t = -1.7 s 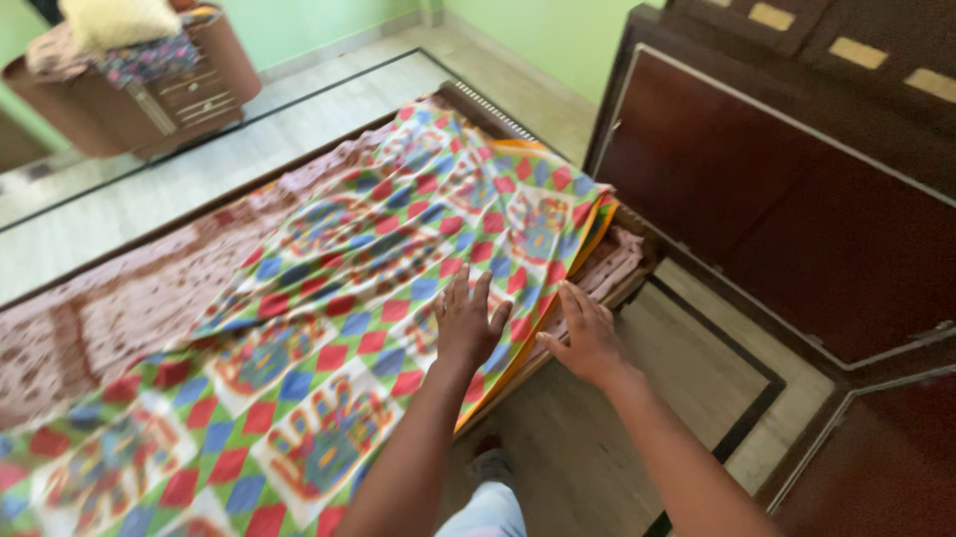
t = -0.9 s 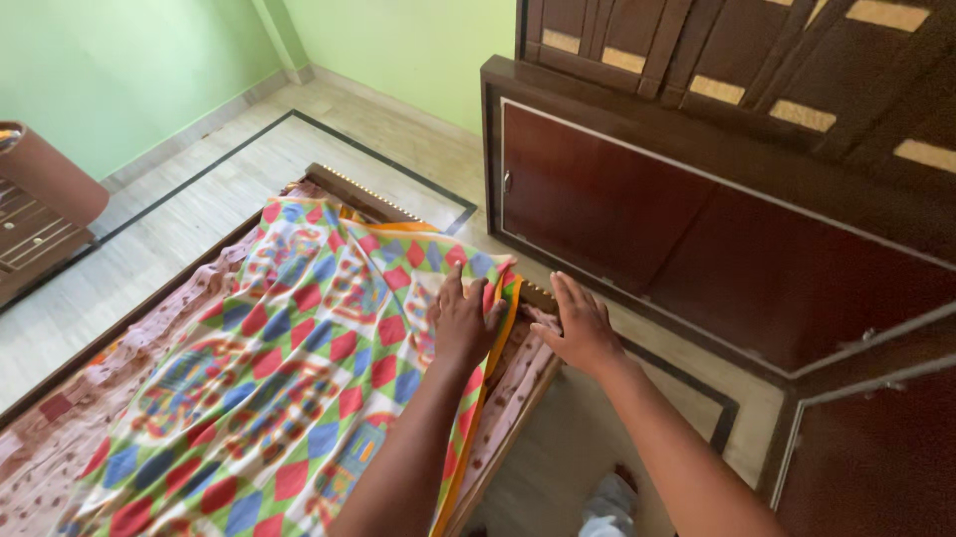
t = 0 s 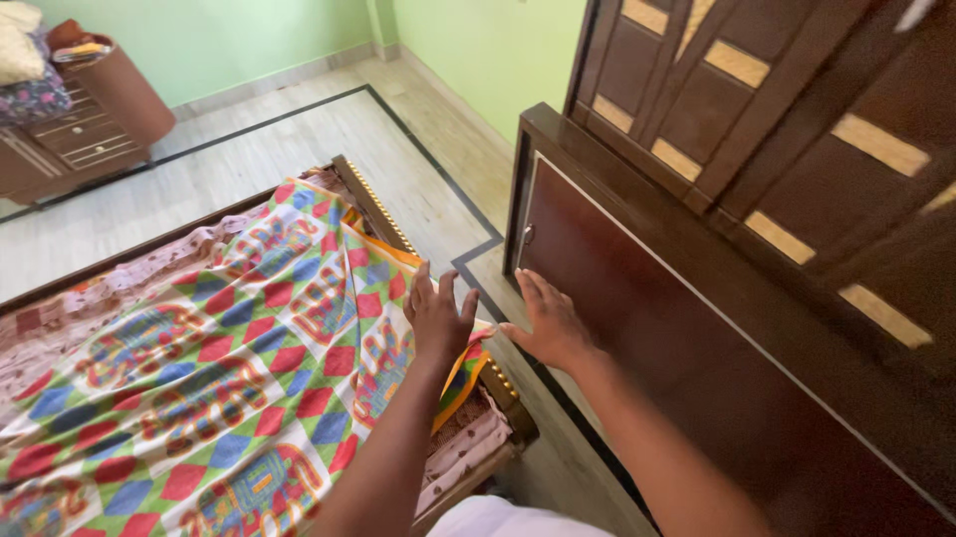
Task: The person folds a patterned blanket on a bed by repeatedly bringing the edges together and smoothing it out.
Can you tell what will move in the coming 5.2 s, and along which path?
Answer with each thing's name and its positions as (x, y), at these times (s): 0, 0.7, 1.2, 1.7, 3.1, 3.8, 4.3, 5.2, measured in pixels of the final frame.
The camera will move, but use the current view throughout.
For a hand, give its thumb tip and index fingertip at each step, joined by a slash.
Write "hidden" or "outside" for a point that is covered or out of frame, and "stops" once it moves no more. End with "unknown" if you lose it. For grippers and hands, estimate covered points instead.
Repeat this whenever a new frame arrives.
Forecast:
colorful elephant-patterned blanket: (209, 395) (209, 395) (209, 395) (209, 395) (292, 443) (278, 435) (215, 419) (215, 419)
left hand: (475, 293)/(453, 271) (470, 217)/(441, 201) (471, 210)/(439, 200) (453, 237)/(423, 231) (456, 310)/(457, 312) (499, 326)/(493, 332) (419, 252)/(389, 246) (347, 171)/(313, 162)
right hand: (503, 324)/(522, 268) (499, 234)/(502, 185) (503, 207)/(490, 162) (471, 222)/(451, 184) (451, 304)/(456, 304) (485, 305)/(492, 308) (410, 245)/(396, 221) (342, 169)/(321, 150)

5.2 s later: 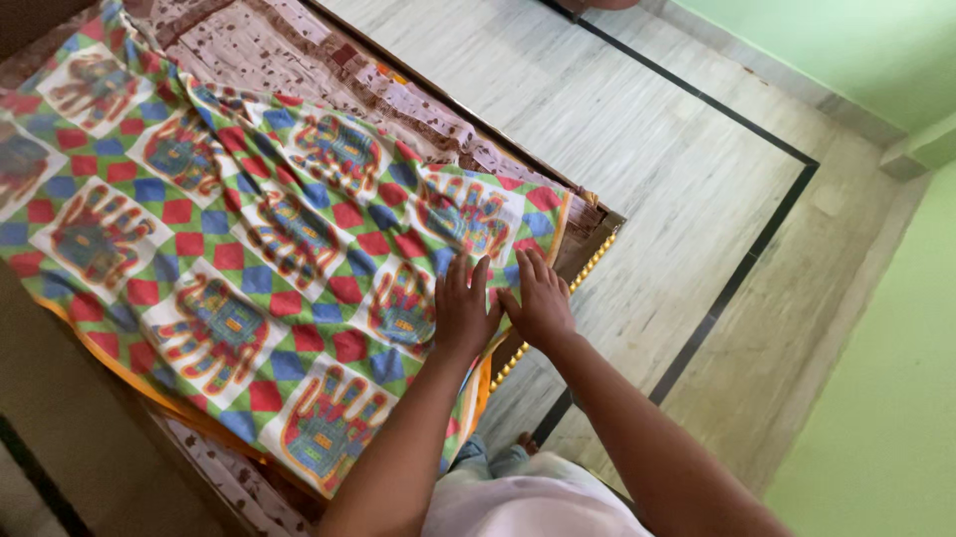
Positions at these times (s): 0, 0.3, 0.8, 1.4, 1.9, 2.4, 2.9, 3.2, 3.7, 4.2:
colorful elephant-patterned blanket: (246, 254) (246, 254) (246, 254) (246, 254) (246, 254) (420, 196) (431, 178) (437, 148) (391, 140) (308, 223)
left hand: (499, 299)/(485, 256) (498, 271)/(481, 228) (508, 205)/(487, 173) (506, 216)/(485, 191) (493, 237)/(473, 217) (500, 229)/(483, 217) (521, 211)/(511, 211) (523, 206)/(523, 222) (490, 241)/(491, 244) (442, 287)/(446, 280)
right hand: (499, 292)/(522, 250) (501, 265)/(525, 221) (533, 213)/(540, 169) (530, 215)/(531, 181) (530, 210)/(534, 177) (551, 193)/(551, 185) (541, 206)/(549, 202) (527, 228)/(531, 221) (505, 258)/(505, 242) (480, 291)/(474, 279)

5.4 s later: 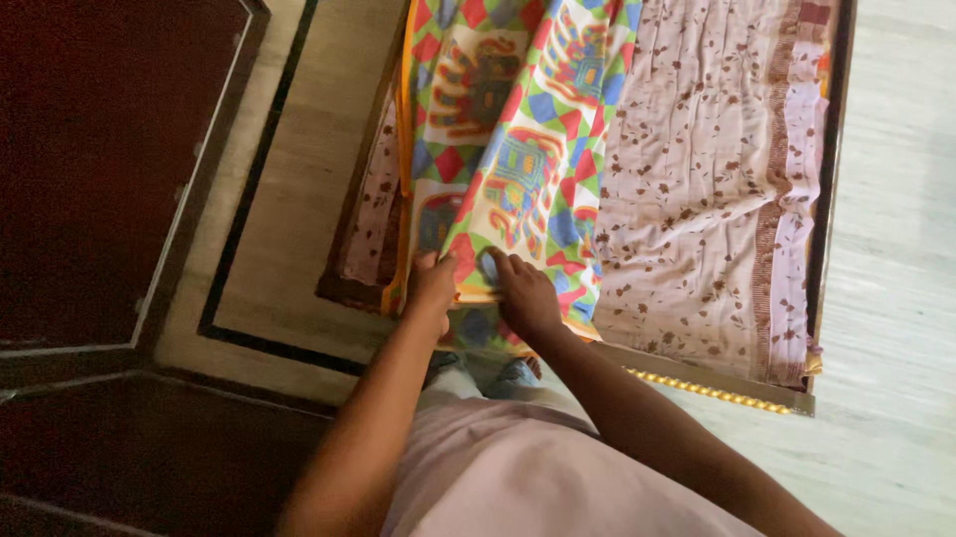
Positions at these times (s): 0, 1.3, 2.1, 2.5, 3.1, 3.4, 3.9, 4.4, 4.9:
colorful elephant-patterned blanket: (508, 149) (500, 170) (501, 106) stops
left hand: (452, 252)/(458, 260) (390, 317)/(384, 315) (458, 266)/(442, 227) (433, 234)/(417, 190) (401, 230)/(377, 189) (365, 200)/(342, 159) (228, 149)/(209, 96) (152, 99)/(128, 46) (207, 14)/outside
right hand: (509, 292)/(494, 247) (609, 360)/(608, 348) (511, 282)/(540, 244) (477, 253)/(514, 211) (448, 252)/(488, 199) (399, 228)/(439, 171) (248, 155)/(297, 114) (175, 124)/(213, 74) (238, 46)/(282, 4)

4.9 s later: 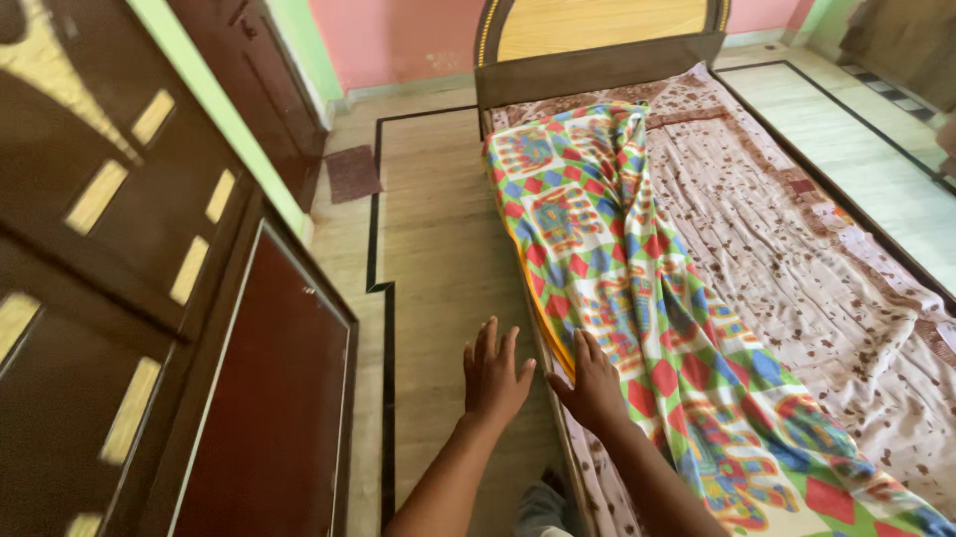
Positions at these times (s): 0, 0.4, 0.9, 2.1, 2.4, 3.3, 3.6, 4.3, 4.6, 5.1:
colorful elephant-patterned blanket: (635, 313) (635, 313) (635, 313) (635, 313) (638, 326) (648, 341) (645, 338) (631, 345) (630, 337) (617, 296)
left hand: (532, 363)/(512, 329) (558, 283)/(545, 250) (587, 241)/(585, 212) (647, 333)/(663, 324) (656, 361)/(678, 352) (651, 378)/(663, 378) (638, 351)/(647, 353) (591, 348)/(609, 351) (586, 316)/(605, 318) (593, 285)/(610, 279)
right hand: (549, 378)/(582, 331) (573, 308)/(604, 266) (605, 264)/(648, 240) (652, 377)/(699, 382) (656, 394)/(698, 398) (649, 420)/(657, 412) (650, 446)/(658, 430) (617, 432)/(642, 427) (603, 373)/(624, 365) (589, 299)/(609, 288)

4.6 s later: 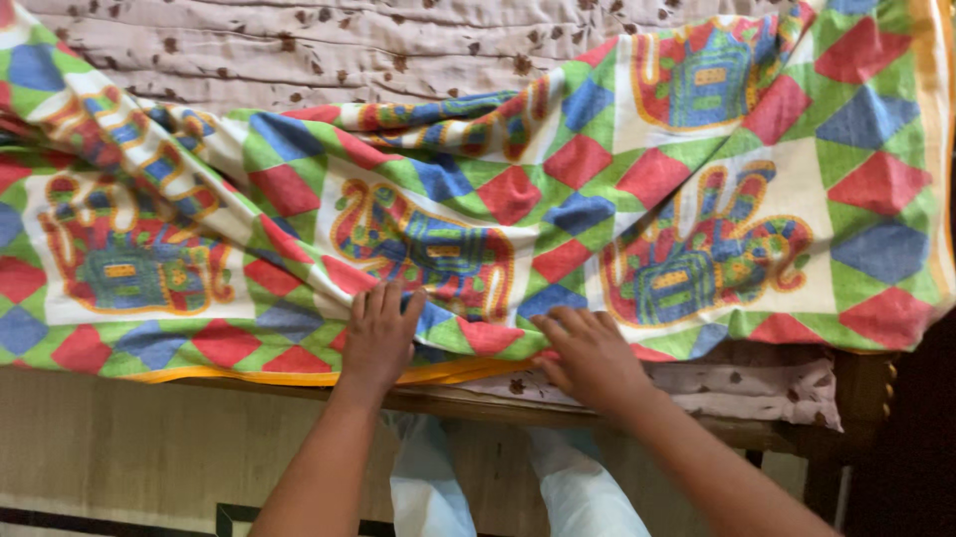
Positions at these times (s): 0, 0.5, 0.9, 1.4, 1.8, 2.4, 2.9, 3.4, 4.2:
colorful elephant-patterned blanket: (448, 231) (370, 231) (306, 234) (279, 251) (311, 255) (324, 258) (363, 250) (317, 261) (255, 257)
left hand: (402, 324)/(416, 290) (347, 316)/(345, 283) (238, 267)/(234, 260) (220, 331)/(222, 315) (231, 355)/(234, 352) (203, 383)/(208, 363) (273, 387)/(273, 370) (249, 391)/(233, 365) outside
right hand: (539, 364)/(533, 315) (376, 330)/(363, 283) (399, 332)/(381, 289) (411, 341)/(412, 328) (460, 358)/(454, 346) (568, 369)/(566, 358) (446, 393)/(452, 363) (278, 391)/(260, 343) (301, 369)/(293, 343)

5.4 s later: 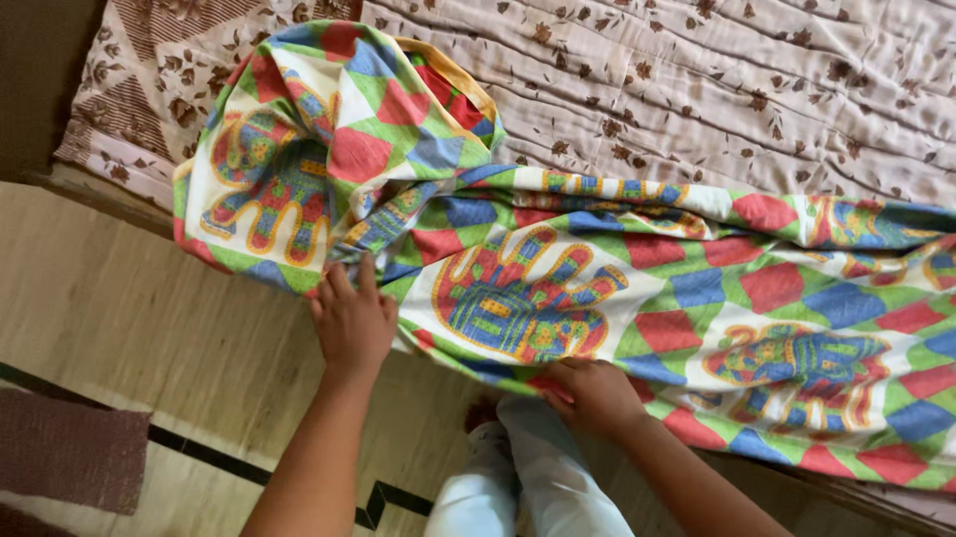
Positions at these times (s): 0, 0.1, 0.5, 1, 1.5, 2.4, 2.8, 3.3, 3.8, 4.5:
colorful elephant-patterned blanket: (583, 291) (579, 291) (560, 289) (476, 270) (418, 262) (449, 259) (480, 252) (522, 268) (480, 225) (480, 110)
left hand: (386, 298)/(363, 251) (377, 278)/(346, 232) (364, 232)/(346, 216) (337, 286)/(336, 263) (174, 251)/(209, 244) (115, 232)/(121, 253) (285, 133)/(267, 97) (297, 166)/(302, 135) (203, 46)/(217, 40) (340, 72)/(326, 10)
right hand: (544, 396)/(547, 379) (535, 385)/(536, 367) (482, 326)/(476, 307) (378, 179)/(380, 183) (196, 324)/(188, 278) (435, 197)/(451, 164) (485, 184)/(515, 128) (537, 197)/(542, 167) (562, 146)/(571, 139) (455, 135)/(485, 71)

